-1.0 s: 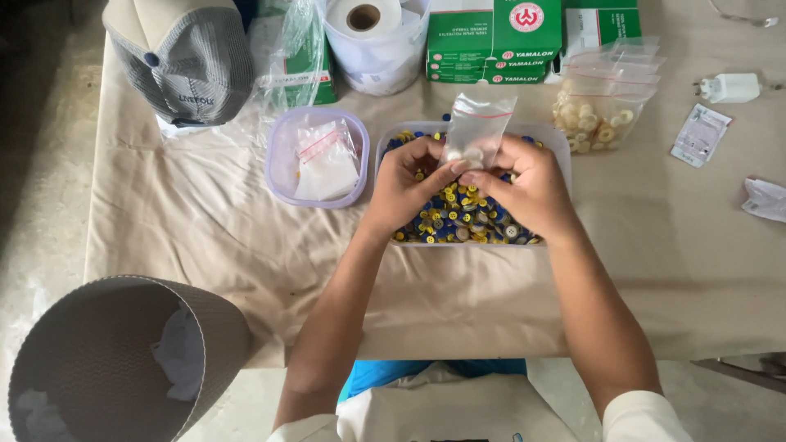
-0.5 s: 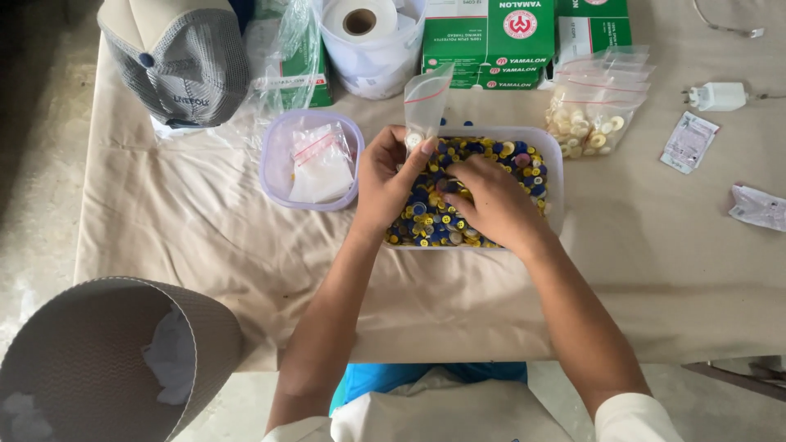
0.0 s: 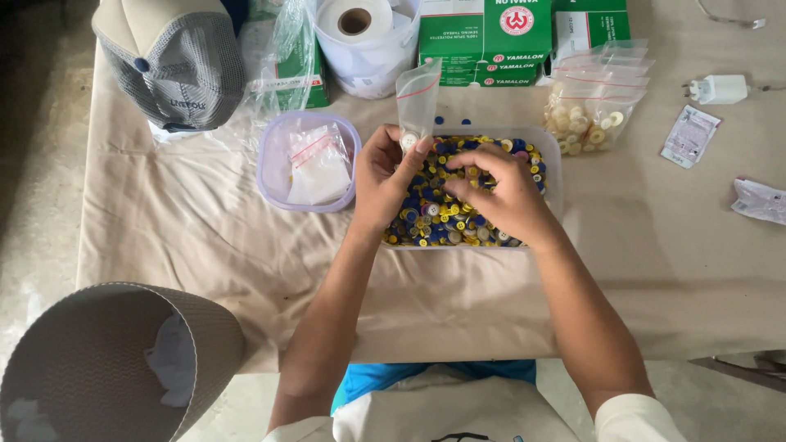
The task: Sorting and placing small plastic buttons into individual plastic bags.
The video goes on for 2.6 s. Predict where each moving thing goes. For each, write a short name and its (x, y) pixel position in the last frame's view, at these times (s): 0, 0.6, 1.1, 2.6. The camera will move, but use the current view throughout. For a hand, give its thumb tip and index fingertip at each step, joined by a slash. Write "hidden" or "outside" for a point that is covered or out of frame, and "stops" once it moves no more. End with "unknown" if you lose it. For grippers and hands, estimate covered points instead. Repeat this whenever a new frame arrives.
small clear zip bag with white buttons: (416, 108) (429, 116) (396, 139) (437, 160)
small white button: (434, 210) (436, 216) (442, 205) (452, 158)
left hand: (427, 140)/(417, 147) (434, 145)/(428, 141) (416, 149)/(418, 132) (441, 173)/(448, 149)
right hand: (446, 180)/(446, 165) (439, 214)/(432, 210) (438, 203)/(435, 202) (463, 145)/(459, 134)

